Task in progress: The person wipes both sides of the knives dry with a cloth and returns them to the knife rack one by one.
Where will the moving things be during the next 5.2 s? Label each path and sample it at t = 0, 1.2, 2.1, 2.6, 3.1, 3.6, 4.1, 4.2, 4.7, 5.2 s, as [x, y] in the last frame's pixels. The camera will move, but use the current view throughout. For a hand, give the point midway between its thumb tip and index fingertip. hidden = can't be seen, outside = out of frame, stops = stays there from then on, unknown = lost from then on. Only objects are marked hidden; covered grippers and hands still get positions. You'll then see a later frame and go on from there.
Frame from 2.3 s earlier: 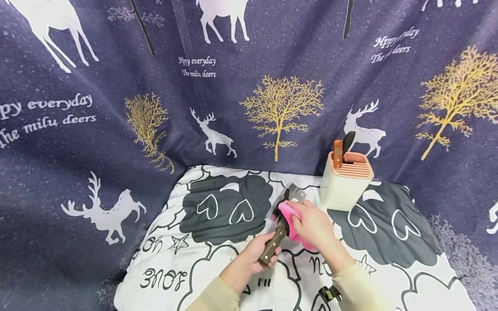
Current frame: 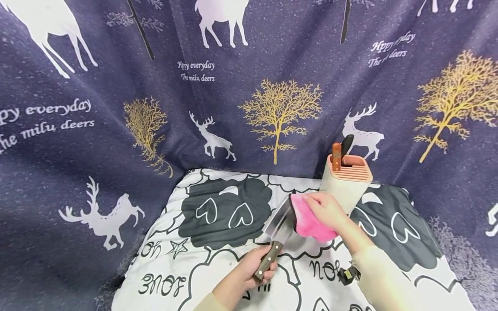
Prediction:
cleaver with dark wooden handle: [280, 233] [283, 222] [278, 217] [283, 224] [261, 216] [272, 200] [276, 202] [276, 203] [271, 209] [269, 207]
pink cloth: [310, 221] [286, 223] [292, 223] [305, 208] [312, 218] [288, 225] [291, 242] [291, 245] [289, 263] [295, 235]
left hand: [277, 251] [281, 235] [278, 232] [279, 242] [262, 231] [275, 218] stops
right hand: [301, 200] [270, 213] [282, 207] [298, 189] [303, 201] [279, 208] [277, 221] [275, 224] [273, 243] [280, 213]

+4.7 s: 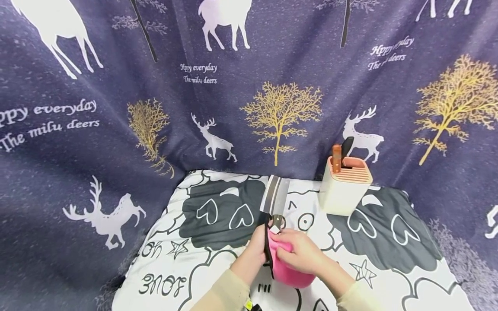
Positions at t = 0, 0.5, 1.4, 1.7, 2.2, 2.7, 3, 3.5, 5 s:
cleaver with dark wooden handle: [272, 210] [270, 207] [268, 211] [267, 212] [269, 212] [268, 206] [269, 207] [272, 206] [278, 170]
pink cloth: [289, 263] [294, 236] [288, 249] [284, 256] [279, 265] [312, 260] [349, 258] [366, 270] [372, 264]
left hand: [278, 224] [275, 221] [273, 221] [270, 224] [276, 228] [275, 222] [274, 224] [268, 233] [258, 182]
right hand: [274, 243] [281, 214] [269, 231] [269, 240] [267, 252] [301, 242] [343, 233] [360, 243] [354, 187]

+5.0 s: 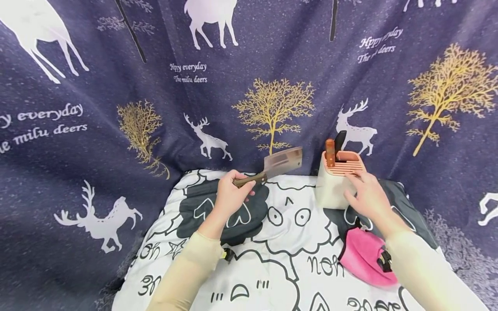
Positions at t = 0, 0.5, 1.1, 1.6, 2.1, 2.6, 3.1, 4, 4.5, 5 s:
cleaver with dark wooden handle: [271, 168] [282, 157] [310, 127] [343, 127] [352, 139] [351, 148] [350, 159] [341, 162] [344, 158] [344, 156]
left hand: [251, 180] [259, 151] [290, 101] [336, 96] [356, 108] [355, 120] [354, 136] [343, 146] [346, 148] [347, 149]

